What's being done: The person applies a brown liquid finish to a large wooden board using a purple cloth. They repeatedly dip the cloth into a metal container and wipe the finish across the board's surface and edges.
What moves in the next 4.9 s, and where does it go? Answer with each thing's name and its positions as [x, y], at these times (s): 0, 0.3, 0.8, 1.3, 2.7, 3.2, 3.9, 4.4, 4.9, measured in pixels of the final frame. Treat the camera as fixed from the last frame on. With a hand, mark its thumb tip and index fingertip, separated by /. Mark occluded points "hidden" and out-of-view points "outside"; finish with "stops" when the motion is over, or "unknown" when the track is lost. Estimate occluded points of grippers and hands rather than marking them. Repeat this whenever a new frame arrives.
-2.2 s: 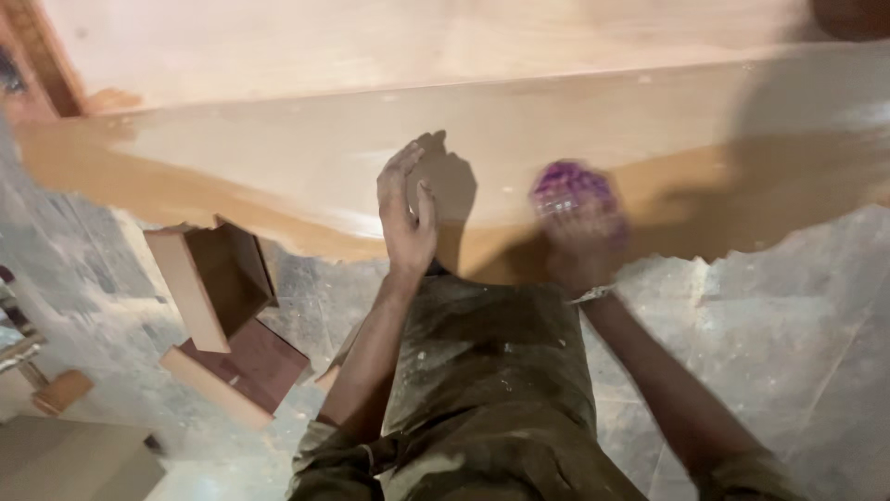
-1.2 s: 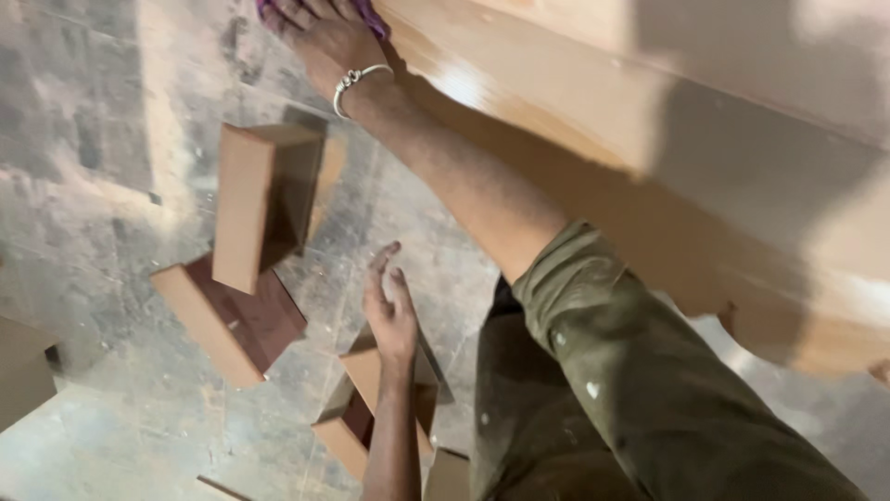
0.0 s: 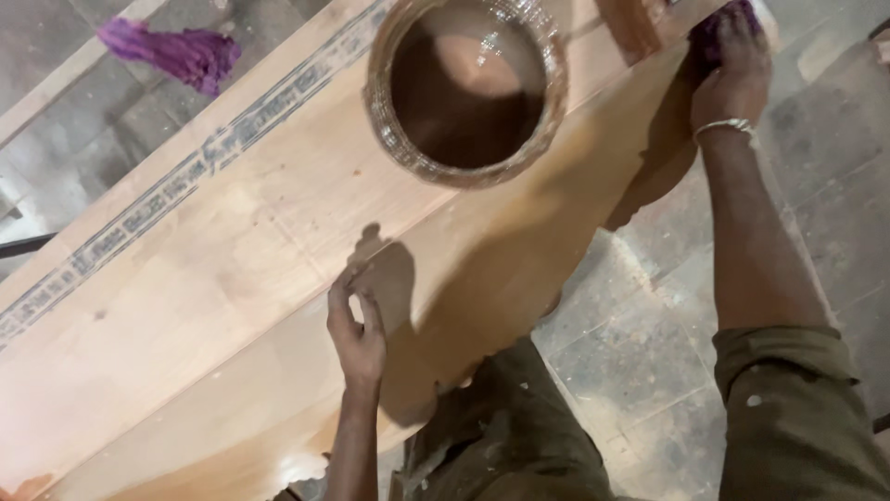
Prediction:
purple cloth: [726, 31] outside [441, 79] [437, 15] [312, 382] [640, 97] [357, 358] [85, 497] [117, 480]
brown-stained metal can: [466, 88] [466, 88] [464, 83] [388, 41] hidden [369, 116] stops
left hand: [365, 284]/[355, 262] [388, 177]/[361, 140] [433, 127]/[378, 98] [367, 74]/[312, 68] [247, 442]/[244, 422] [372, 329]/[365, 307] [243, 443]/[237, 425] outside outside
right hand: [730, 55]/[728, 19] outside [471, 79]/[463, 66] outside [320, 433]/[293, 391] [642, 119]/[630, 88] [373, 387]/[342, 363] outside [144, 495]/outside

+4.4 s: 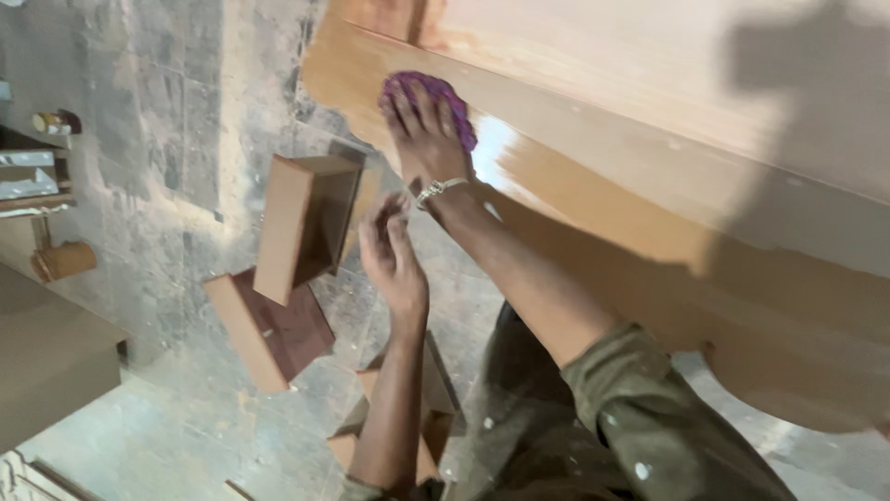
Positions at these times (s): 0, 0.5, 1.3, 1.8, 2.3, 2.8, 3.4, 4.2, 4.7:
purple cloth: [428, 107] [496, 135] outside outside [625, 148] [365, 41] outside outside hidden
left hand: [395, 220]/[390, 199] [441, 232]/[440, 211] outside outside [554, 244]/[558, 221] [415, 261]/[418, 244] [702, 252]/[721, 230] outside outside
right hand: [416, 153]/[393, 104] [487, 172]/[459, 133] outside outside [589, 189]/[588, 131] [353, 76]/[324, 36] outside outside unknown

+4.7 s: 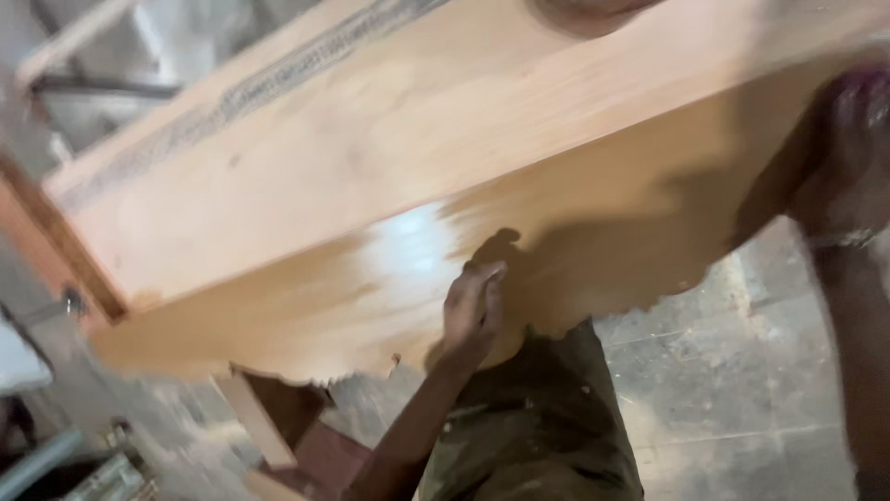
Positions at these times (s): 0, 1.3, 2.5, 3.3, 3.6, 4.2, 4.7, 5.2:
purple cloth: hidden [261, 347] [375, 343] [558, 332] [625, 221] [678, 43] outside outside
brown-stained metal can: [598, 11] [598, 11] [598, 11] [598, 11] [598, 11] outside outside outside
left hand: [494, 286]/[500, 268] [240, 438]/[235, 424] [347, 452]/[342, 438] [355, 424]/[353, 406] [412, 290]/[409, 267] [525, 16]/[534, 13] outside outside

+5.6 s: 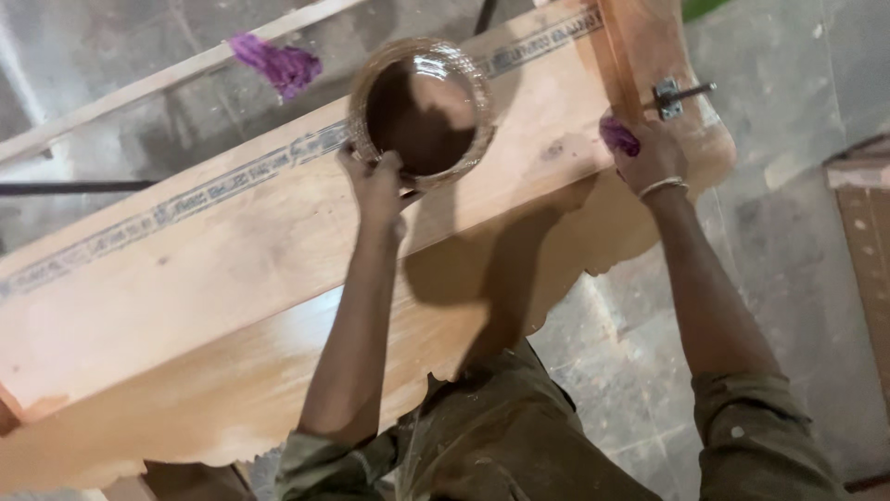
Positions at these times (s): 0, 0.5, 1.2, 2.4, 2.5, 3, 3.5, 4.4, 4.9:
purple cloth: [620, 136] [621, 159] [431, 261] [68, 394] [104, 383] [6, 363] [18, 408] [212, 339] [477, 222]
brown-stained metal can: [421, 116] [393, 130] [355, 156] outside outside outside outside outside outside
left hand: [397, 166]/[362, 144] [384, 170]/[349, 151] [341, 218]/[314, 196] outside outside outside outside [81, 482]/[4, 490] [242, 360]/[198, 346]
right hand: [616, 154]/[613, 133] [611, 180]/[608, 150] [438, 271]/[432, 251] [105, 403]/[73, 403] [128, 392]/[97, 392] [28, 372]/[15, 370] [48, 410]/[20, 420] [230, 369]/[196, 351] [465, 240]/[452, 224]

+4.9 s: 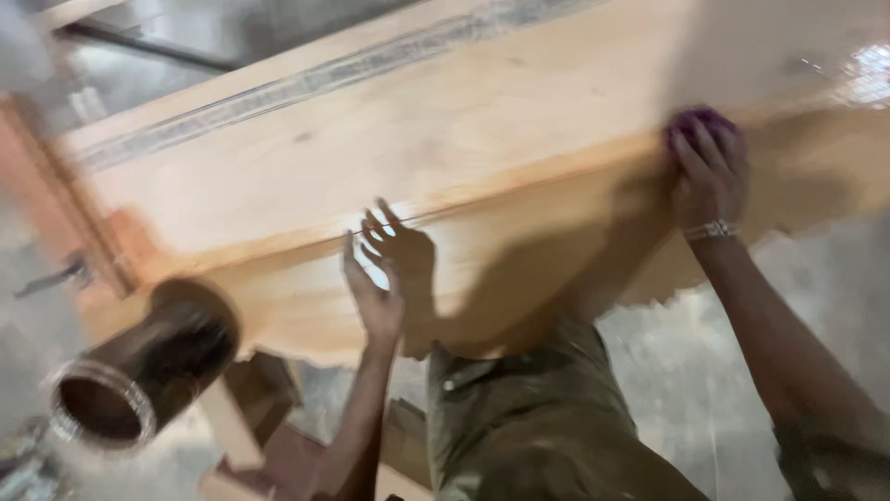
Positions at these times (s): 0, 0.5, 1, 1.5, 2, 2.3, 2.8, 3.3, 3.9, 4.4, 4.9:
purple cloth: [701, 134] [292, 237] [761, 110] outside [783, 136] outside [468, 173] [214, 227] [477, 151] outside [339, 164]
left hand: [387, 255]/[344, 231] [325, 315]/[277, 309] [516, 174]/[495, 137] [611, 155]/[614, 112] [608, 154]/[605, 113] [585, 161]/[583, 119] [401, 223]/[380, 200] [206, 301]/[205, 289] [345, 242]/[338, 227] [475, 207]/[474, 192] [284, 267]/[278, 254]
right hand: [673, 156]/[662, 134] [306, 277]/[273, 251] [748, 143]/[742, 109] outside [789, 156]/[782, 127] [852, 79]/[866, 37] [462, 218]/[429, 189] [217, 268]/[184, 244] [492, 185]/[456, 158] [850, 35]/outside [350, 209]/[313, 176]

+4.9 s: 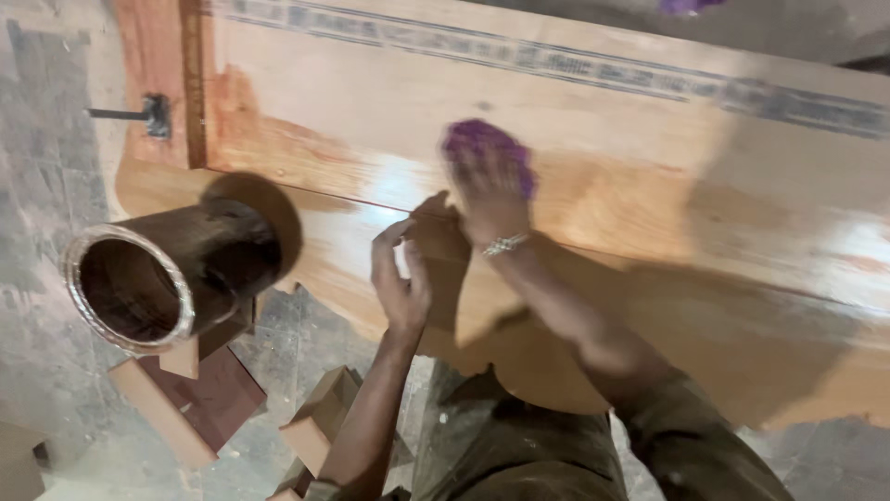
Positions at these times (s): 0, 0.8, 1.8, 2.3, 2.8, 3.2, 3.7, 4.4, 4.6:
purple cloth: [488, 153] [703, 163] outside outside [611, 126] [182, 243] [234, 246] [145, 214] [318, 141]
left hand: [410, 241]/[407, 223] [509, 223]/[501, 191] [739, 291]/[737, 261] [698, 285]/[694, 256] [521, 307]/[511, 281] [340, 294]/[343, 275] [264, 328]/[259, 306] [332, 334]/[326, 313] [375, 315]/[373, 292]
right hand: [471, 202]/[455, 152] [682, 201]/[676, 157] outside outside [617, 122]/[608, 99] [214, 242]/[191, 233] [212, 237]/[204, 233] [175, 205]/[131, 170] [345, 151]/[332, 119]

